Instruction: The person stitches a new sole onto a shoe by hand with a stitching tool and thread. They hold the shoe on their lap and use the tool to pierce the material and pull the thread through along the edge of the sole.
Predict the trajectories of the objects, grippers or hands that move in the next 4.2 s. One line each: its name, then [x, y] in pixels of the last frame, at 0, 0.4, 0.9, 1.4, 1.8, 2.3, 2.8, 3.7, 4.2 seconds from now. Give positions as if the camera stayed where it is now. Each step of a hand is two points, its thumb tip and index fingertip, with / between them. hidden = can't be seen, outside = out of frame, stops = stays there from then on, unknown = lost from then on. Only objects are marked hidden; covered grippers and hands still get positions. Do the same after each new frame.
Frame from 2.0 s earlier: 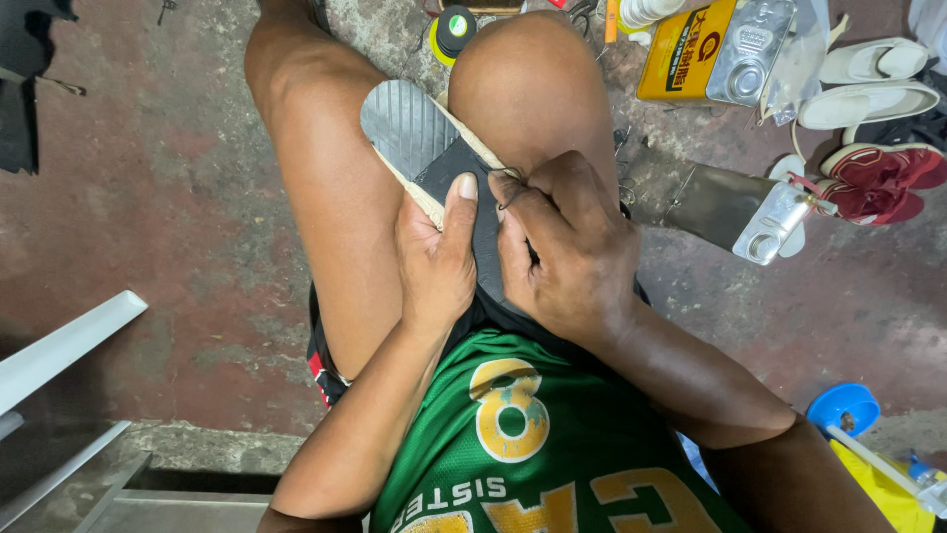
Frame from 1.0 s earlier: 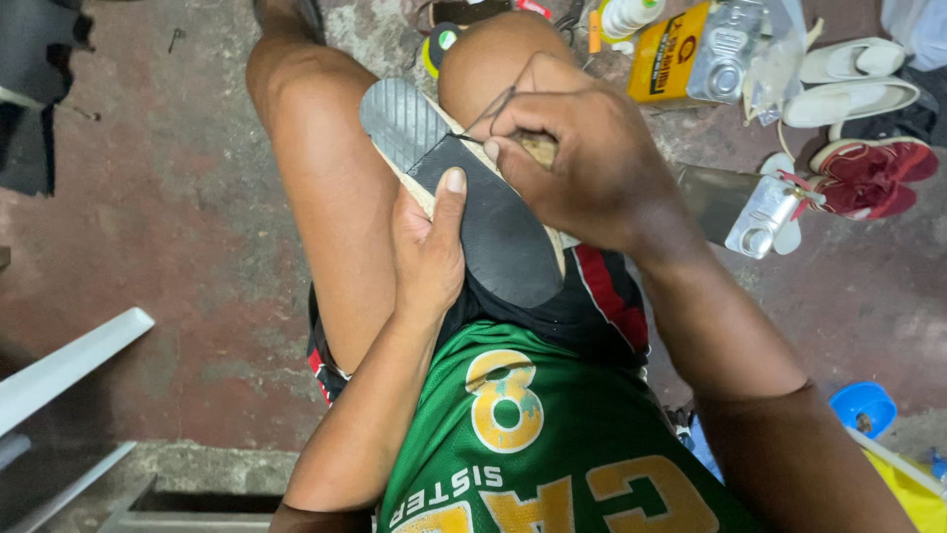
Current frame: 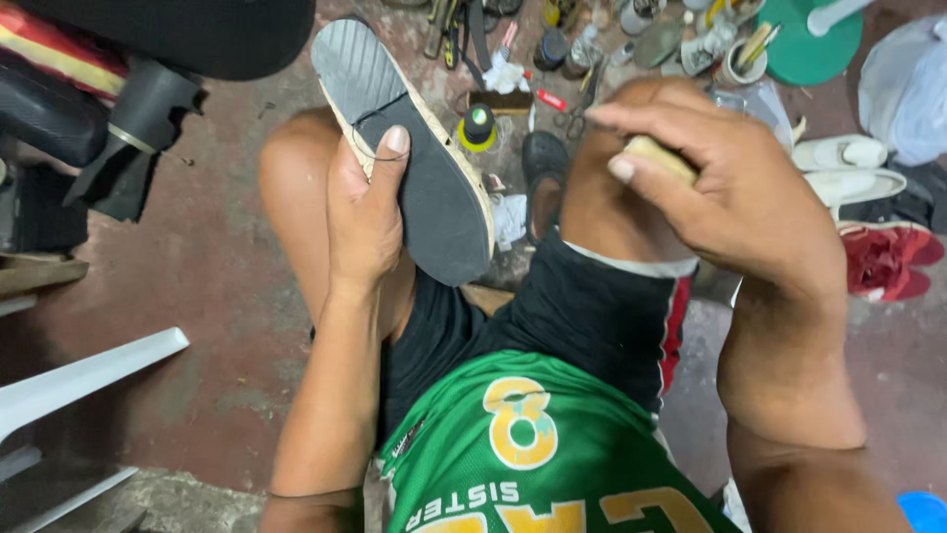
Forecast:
cream shoe with black rubber sole: [411, 155] [424, 140] [460, 162] [459, 137] [430, 134] [450, 110] [479, 141] [464, 139] [464, 139]
wooden-handled stitching awl: [651, 154] [539, 100] [528, 64] [546, 18] outside [690, 126] [616, 229] hidden hidden
thin curly black thread: [524, 96] [495, 63] hidden hidden hidden hidden [619, 142] [617, 143] hidden
left hand: [396, 133]/[405, 99] [407, 117]/[432, 94] [450, 141]/[468, 122] [447, 119]/[467, 91] [407, 98]/[430, 74] [430, 75]/[430, 49] [497, 148]/[469, 110] [502, 168]/[473, 131] [514, 174]/[493, 140]
right hand: [626, 162]/[603, 117] [490, 127]/[506, 102] [476, 80]/[495, 63] [487, 40]/[515, 7] outside [683, 115]/[685, 91] [593, 224]/[599, 188] [579, 212]/[580, 173] [565, 182]/[558, 142]

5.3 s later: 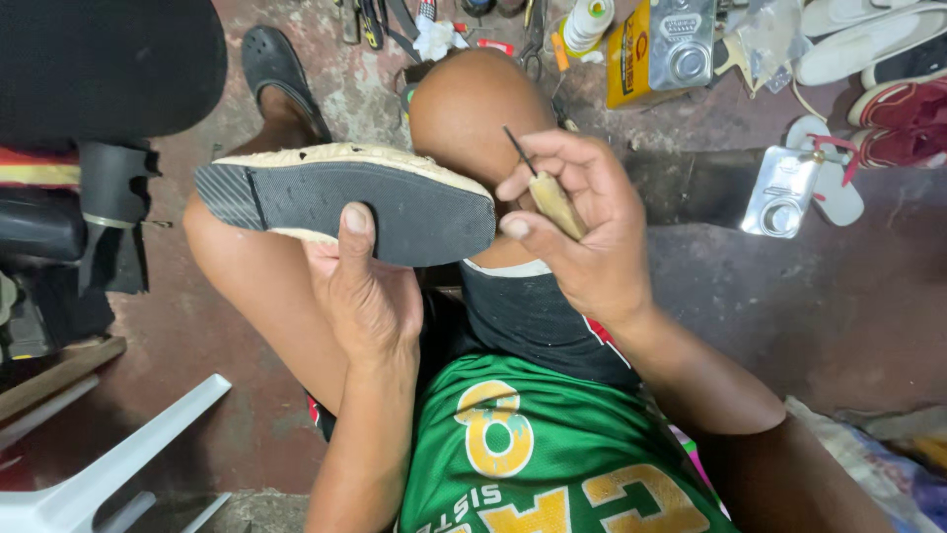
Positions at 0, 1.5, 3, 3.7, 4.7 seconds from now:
cream shoe with black rubber sole: [352, 201] [363, 196] [370, 194] [367, 195] [379, 196]
wooden-handled stitching awl: [550, 198] [542, 241] hidden hidden hidden
thin curly black thread: hidden [514, 145] [524, 143] [518, 144] [502, 179]
left hand: [357, 213]/[338, 174] [427, 217]/[387, 180] [446, 219]/[411, 182] stops
right hand: [512, 218]/[534, 151] [521, 239]/[506, 209] [522, 236]/[503, 203] [512, 234]/[493, 202] [537, 247]/[520, 213]

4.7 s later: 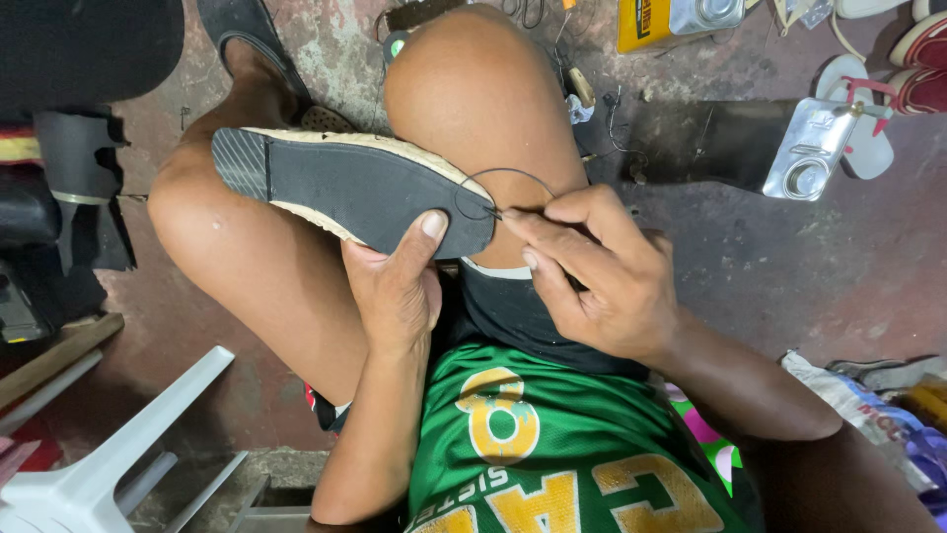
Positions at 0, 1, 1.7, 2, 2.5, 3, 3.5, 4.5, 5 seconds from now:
cream shoe with black rubber sole: [358, 188] [348, 193] [380, 201] [364, 208] [367, 200] [369, 205] [366, 198] [360, 197] [372, 203]
wooden-handled stitching awl: hidden hidden [578, 224] [699, 95] hidden hidden hidden hidden hidden
left hand: [437, 218]/[398, 174] [441, 218]/[407, 181] [458, 237]/[426, 191] [455, 250]/[423, 204] [445, 231]/[415, 191] [455, 237]/[425, 196] [427, 220]/[402, 183] [432, 219]/[407, 180] [420, 219]/[392, 183]
right hand: [535, 246]/[516, 211] [520, 246]/[489, 206] [516, 208]/[502, 177] [695, 110]/[700, 65] [541, 253]/[519, 222] [514, 249]/[486, 212] [507, 250]/[477, 214] [445, 227]/[413, 187] [533, 260]/[509, 229]

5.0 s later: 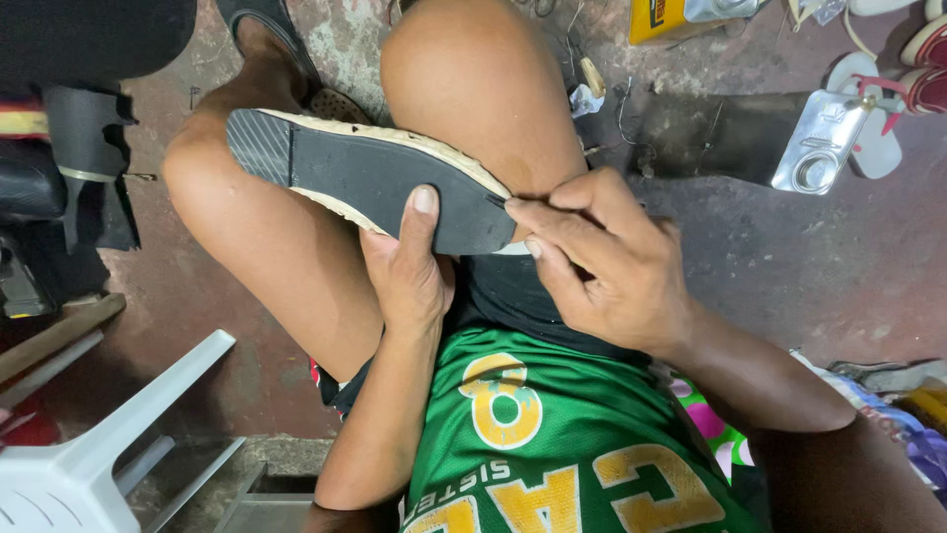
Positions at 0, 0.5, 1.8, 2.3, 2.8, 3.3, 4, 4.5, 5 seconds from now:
cream shoe with black rubber sole: [377, 178] [374, 179] [384, 178] [373, 179] [371, 179] [386, 181] [379, 181] [401, 196] [458, 205]
wooden-handled stitching awl: hidden hidden hidden hidden hidden hidden [636, 121] [570, 170] [570, 155]
left hand: [425, 196]/[399, 159] [431, 193]/[401, 159] [434, 197]/[403, 158] [434, 196]/[409, 163] [439, 198]/[415, 166] [456, 201]/[440, 172] [397, 207]/[397, 147] [397, 230]/[432, 177] [463, 261]/[412, 220]
right hand: [539, 239]/[517, 204] [538, 242]/[516, 207] [557, 250]/[541, 214] [544, 239]/[520, 204] [504, 217]/[479, 177] [496, 218]/[471, 176] [625, 113]/[605, 92] [518, 203]/[542, 144] [517, 191]/[538, 132]

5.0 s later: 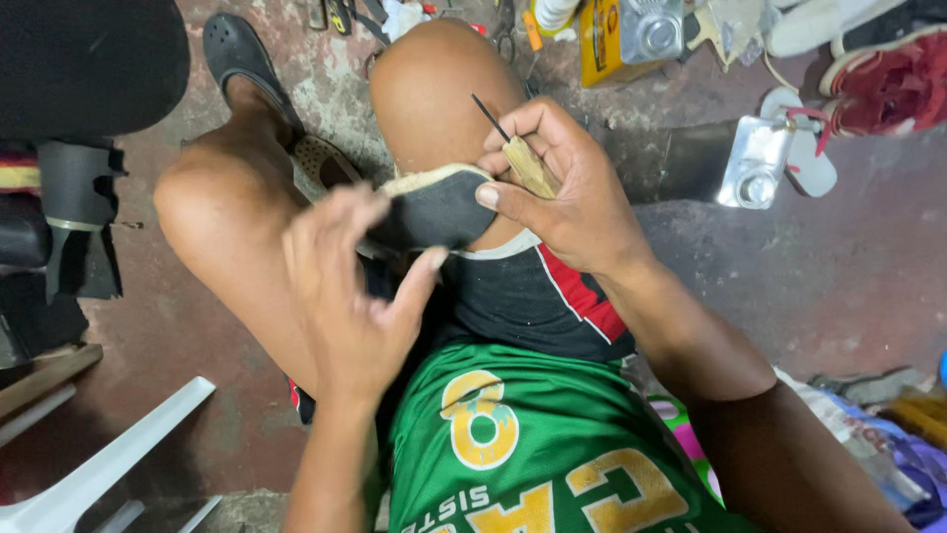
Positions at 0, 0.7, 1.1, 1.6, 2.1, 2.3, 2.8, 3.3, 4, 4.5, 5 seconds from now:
cream shoe with black rubber sole: [429, 212] [437, 234] [437, 236] [436, 231] [438, 228] [438, 230] [442, 225] stops
wooden-handled stitching awl: [525, 163] [538, 231] [534, 230] hidden hidden hidden hidden hidden hidden hidden hidden
left hand: [435, 262]/[386, 224] [454, 227]/[436, 202] [455, 229]/[436, 200] [455, 221]/[436, 206] [457, 223]/[440, 206] [456, 221]/[441, 210] [461, 220]/[446, 206] [463, 218]/[448, 204] [462, 214]/[448, 205] [461, 216]/[444, 208] [456, 214]/[441, 209]
right hand: [482, 197]/[496, 144] [523, 233]/[507, 197] [522, 231]/[505, 197] [519, 234]/[500, 192] [523, 225]/[500, 186] [523, 225]/[498, 183] [524, 219]/[497, 176] [516, 209]/[489, 172] [509, 204]/[474, 163] [503, 206]/[461, 164] [499, 193]/[457, 163]

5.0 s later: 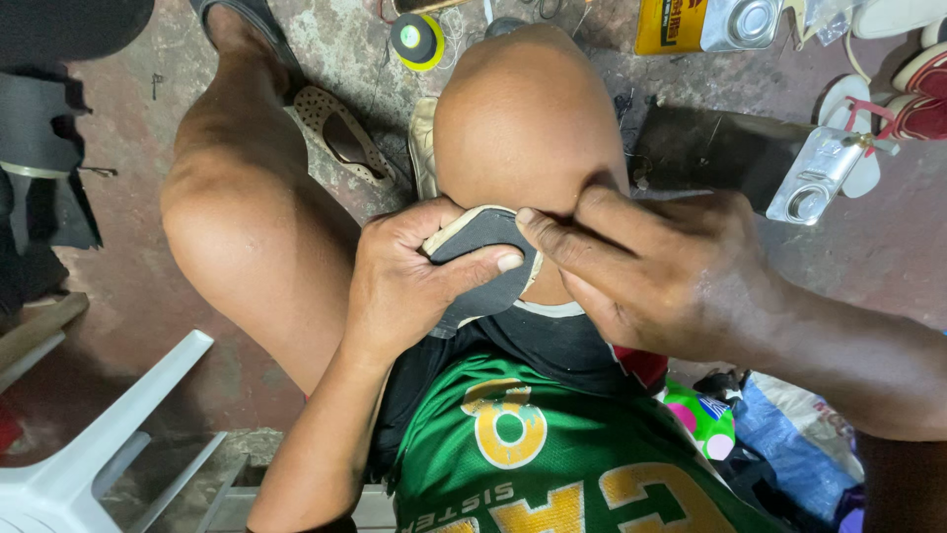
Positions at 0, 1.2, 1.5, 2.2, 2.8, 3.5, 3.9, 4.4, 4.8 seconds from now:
cream shoe with black rubber sole: [482, 264] [486, 291] [484, 292] [489, 307] [481, 324] [515, 320] [519, 302] [514, 293] [510, 286]
wooden-handled stitching awl: hidden hidden hidden [637, 243] [616, 292] [612, 301] [599, 316] [589, 301] [559, 250]
left hand: [509, 258]/[489, 247] [519, 288]/[499, 266] [517, 292]/[494, 273] [514, 309]/[493, 288] [492, 287]/[477, 277] [514, 279]/[493, 233] [512, 260]/[494, 221] stops
right hand: [571, 253]/[529, 221] [575, 271]/[543, 250] [577, 269]/[537, 252] [628, 259]/[605, 217] [588, 295]/[581, 247] [592, 304]/[601, 262] [582, 309]/[576, 266] [580, 304]/[574, 262] [575, 307]/[570, 262]

